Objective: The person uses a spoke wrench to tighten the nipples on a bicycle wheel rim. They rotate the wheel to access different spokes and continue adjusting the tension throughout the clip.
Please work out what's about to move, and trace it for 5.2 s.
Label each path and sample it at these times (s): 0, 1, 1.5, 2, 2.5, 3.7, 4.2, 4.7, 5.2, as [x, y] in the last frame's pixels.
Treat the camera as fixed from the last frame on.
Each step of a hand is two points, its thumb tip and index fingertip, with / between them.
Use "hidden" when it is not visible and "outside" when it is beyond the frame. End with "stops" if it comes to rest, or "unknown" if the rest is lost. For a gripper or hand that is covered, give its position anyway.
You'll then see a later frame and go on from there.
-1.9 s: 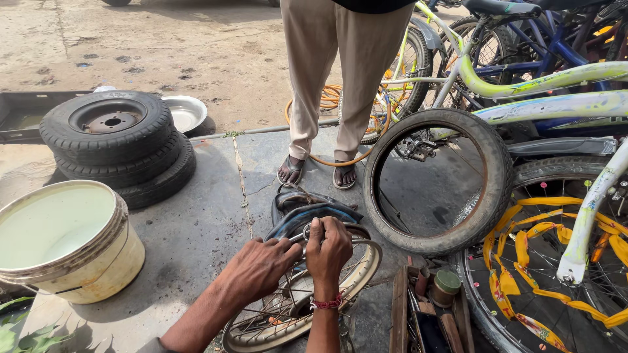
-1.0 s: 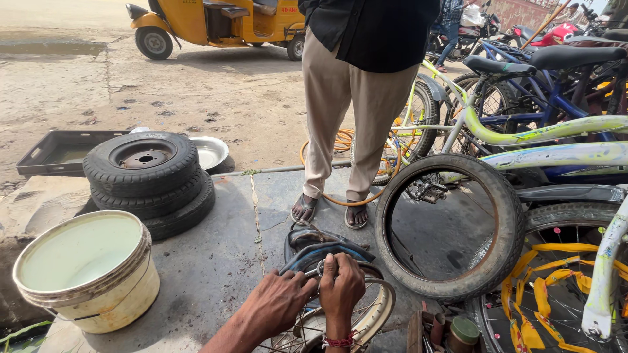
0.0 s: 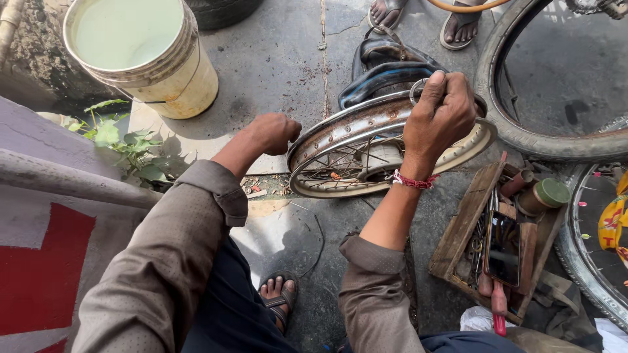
rusty spoked bicycle wheel rim: [388, 145] [377, 132] [375, 134] [377, 140] [378, 136] [350, 119] [344, 123] [340, 127] [387, 120]
small metal spoke wrench: [420, 91] [357, 118] [337, 127] [369, 128] [391, 120] hidden hidden hidden [403, 106]
left hand: [282, 140]/[293, 136] [312, 137]/[320, 93] [302, 147]/[325, 79] [324, 139]/[345, 82] [322, 143]/[342, 84] [357, 107]/[373, 43] unknown
right hand: [440, 69]/[437, 96] [366, 117]/[354, 123] [324, 131]/[334, 127] [357, 132]/[365, 133] [402, 117]/[399, 117] [366, 65]/[368, 57] unknown

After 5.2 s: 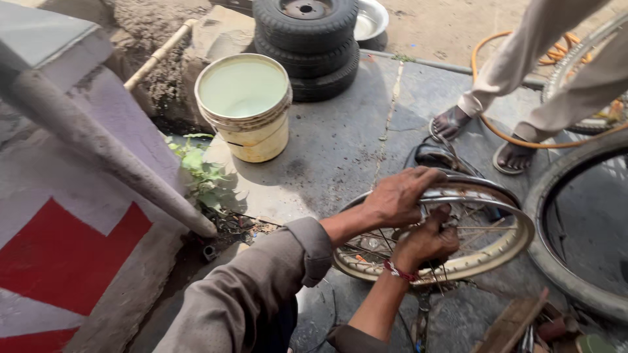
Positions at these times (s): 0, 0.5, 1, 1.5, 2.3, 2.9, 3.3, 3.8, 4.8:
rusty spoked bicycle wheel rim: [432, 230] [430, 231] [430, 242] [430, 241] [427, 241] [427, 241] [426, 242] [428, 240] [426, 247]
small metal spoke wrench: [448, 221] [486, 301] [423, 227] [431, 238] [403, 213] [405, 211] [406, 213] [402, 210] [405, 230]
left hand: [428, 208]/[443, 176] [421, 182]/[421, 164] [424, 195]/[423, 175] [421, 184]/[421, 183] [413, 180]/[414, 181] [415, 180]/[416, 180] [414, 182]/[415, 181] [402, 234]/[415, 173] [420, 231]/[412, 189]
right hand: [447, 205]/[429, 219] [487, 284]/[472, 266] [407, 224]/[433, 218] [413, 242]/[446, 231] [398, 213]/[407, 203] [392, 208]/[401, 206] [396, 208]/[406, 199] [404, 207]/[412, 197] [397, 213]/[409, 211]

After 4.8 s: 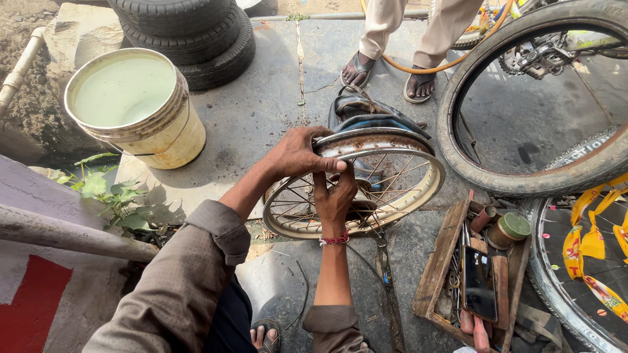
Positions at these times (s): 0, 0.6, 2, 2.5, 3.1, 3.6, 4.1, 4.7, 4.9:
left hand: [340, 172]/[329, 138] [336, 198]/[338, 143] [308, 188]/[326, 133] stops
right hand: [319, 163]/[330, 158] [338, 170]/[341, 163] [324, 163]/[322, 158] [325, 158]/[336, 142] [331, 155]/[336, 144] [330, 155]/[334, 148] [331, 153]/[333, 150] [328, 153]/[333, 145] [323, 170]/[327, 155]

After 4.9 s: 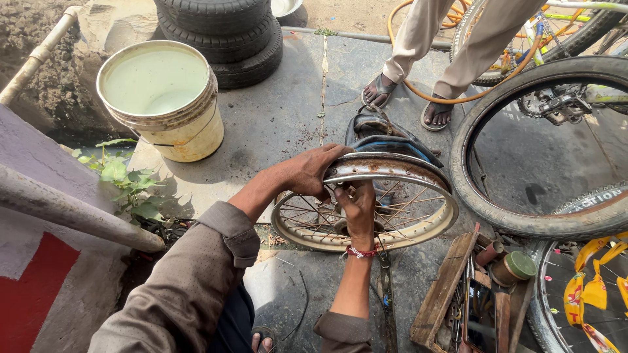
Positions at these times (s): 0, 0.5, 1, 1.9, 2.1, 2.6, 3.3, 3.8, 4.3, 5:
right hand: [343, 187]/[348, 173] [344, 183]/[347, 169] [348, 174]/[349, 169] [347, 175]/[354, 165] [342, 187]/[342, 174] [341, 185]/[348, 169] [336, 191]/[345, 172] [341, 179]/[350, 166] stops

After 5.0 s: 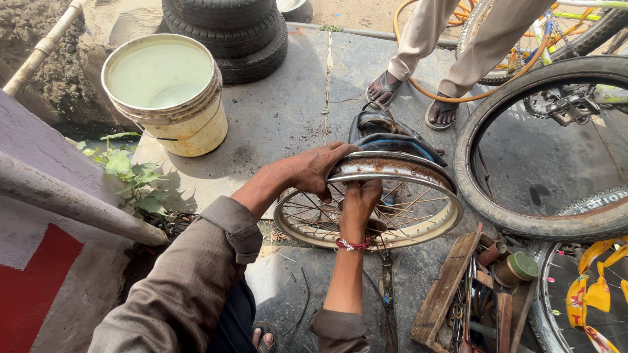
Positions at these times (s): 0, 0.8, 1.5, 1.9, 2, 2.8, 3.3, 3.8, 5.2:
small metal spoke wrench: hidden hidden [414, 147] [392, 140] [391, 141] [393, 141] [392, 141] [391, 143] [396, 142]
left hand: [324, 205]/[358, 151] [323, 204]/[357, 150] [326, 170]/[342, 156] [331, 167]/[332, 163] [332, 165]/[334, 159] [335, 166]/[349, 159] [332, 162]/[338, 152] [334, 162]/[340, 153] [338, 168]/[353, 156]
right hand: [350, 172]/[350, 176] [348, 172]/[339, 178] [429, 148]/[423, 155] [399, 132]/[404, 143] [398, 131]/[403, 142] [398, 133]/[403, 144] [398, 133]/[402, 144] [399, 133]/[402, 144] [403, 134]/[409, 141]

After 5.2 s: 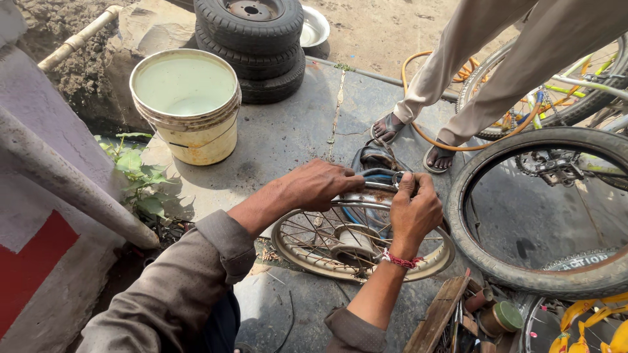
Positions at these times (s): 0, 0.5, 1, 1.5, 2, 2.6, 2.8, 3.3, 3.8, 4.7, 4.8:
small metal spoke wrench: [399, 179] [398, 181] [400, 184] [336, 226] [331, 207] [331, 203] [332, 205] [343, 217] [337, 206] [346, 212] [335, 205]
left hand: [342, 196]/[359, 186] [332, 176]/[329, 168] [257, 228]/[278, 206] [297, 238]/[321, 197] [297, 213]/[310, 186] [297, 209]/[311, 184] [297, 210]/[312, 186] [303, 213]/[319, 190] [300, 215]/[315, 189] stops
right hand: [407, 172]/[410, 180] [407, 173]/[410, 183] [415, 176]/[415, 186] [349, 220]/[342, 225] [334, 212]/[337, 204] [328, 206]/[337, 195] [331, 207]/[335, 199] [337, 206]/[345, 206] [336, 204]/[344, 202] [342, 202]/[352, 204] [333, 206]/[350, 207]

